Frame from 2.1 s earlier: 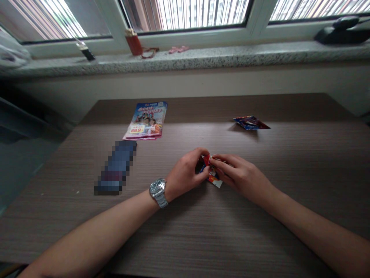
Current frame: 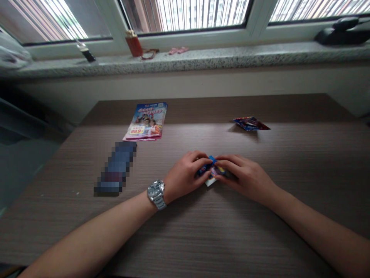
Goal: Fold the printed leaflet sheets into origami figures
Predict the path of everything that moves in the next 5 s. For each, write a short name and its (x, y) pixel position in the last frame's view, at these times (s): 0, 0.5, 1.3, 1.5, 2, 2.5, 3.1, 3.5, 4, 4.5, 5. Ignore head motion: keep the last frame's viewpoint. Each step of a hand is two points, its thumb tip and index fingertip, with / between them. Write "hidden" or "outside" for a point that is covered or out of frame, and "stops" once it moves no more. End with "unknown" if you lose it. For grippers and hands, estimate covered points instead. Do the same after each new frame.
partly folded colorful leaflet: (210, 171) (212, 169) (214, 164) (213, 164) (213, 170) (212, 169) (214, 173) stops
left hand: (211, 173)/(215, 164) (210, 172)/(216, 165) (207, 164)/(212, 160) (207, 162)/(211, 156) (209, 170)/(215, 159) (208, 169)/(206, 163) (211, 168)/(210, 161) (213, 171)/(213, 160) (211, 170)/(212, 160) (211, 169)/(212, 160) (211, 167)/(210, 161)
right hand: (218, 176)/(214, 167) (221, 172)/(214, 160) (225, 169)/(220, 161) (225, 168)/(219, 163) (225, 165)/(219, 164) (222, 174)/(216, 168) (216, 176)/(212, 170) (216, 174)/(213, 168) (217, 171)/(212, 162) (218, 171)/(212, 164) (218, 173)/(212, 166)

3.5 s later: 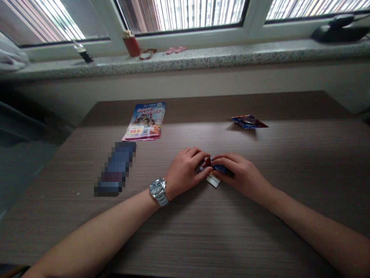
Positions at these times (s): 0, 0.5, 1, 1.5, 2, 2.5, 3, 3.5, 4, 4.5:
left hand: (211, 169)/(212, 159) (210, 168)/(211, 158) (210, 167)/(211, 159) (210, 165)/(209, 160) (213, 169)/(209, 162) (211, 169)/(210, 162) (207, 165)/(211, 166) (207, 165)/(209, 166) (206, 164)/(208, 164) (207, 165)/(208, 159)
right hand: (214, 172)/(212, 167) (216, 170)/(211, 161) (216, 170)/(211, 163) (217, 171)/(210, 164) (217, 171)/(212, 165) (217, 170)/(211, 164) (217, 170)/(211, 163) (224, 171)/(211, 166) (219, 176)/(207, 168) (218, 177)/(209, 171)

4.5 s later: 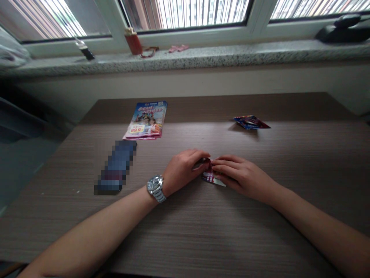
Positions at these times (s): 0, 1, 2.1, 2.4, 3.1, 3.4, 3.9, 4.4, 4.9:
partly folded colorful leaflet: (213, 172) (216, 161) (218, 158) stops
left hand: (208, 165)/(209, 160) (211, 176)/(217, 157) unknown
right hand: (219, 177)/(210, 172) (221, 171)/(214, 153) (217, 170)/(215, 147) (220, 167)/(219, 144) (219, 168)/(214, 145) (218, 170)/(212, 148) (217, 170)/(212, 149) (218, 167)/(212, 150) (224, 164)/(222, 145)

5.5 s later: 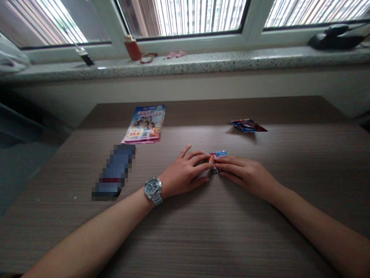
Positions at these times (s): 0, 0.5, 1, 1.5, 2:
partly folded colorful leaflet: (218, 161) (216, 169) (215, 176) stops
left hand: (209, 179)/(216, 165) (212, 171)/(214, 169) (220, 181)/(218, 173) (214, 174)/(216, 172) (213, 174)/(216, 172)
right hand: (224, 174)/(212, 166) (226, 175)/(218, 170) (227, 173)/(226, 172) stops

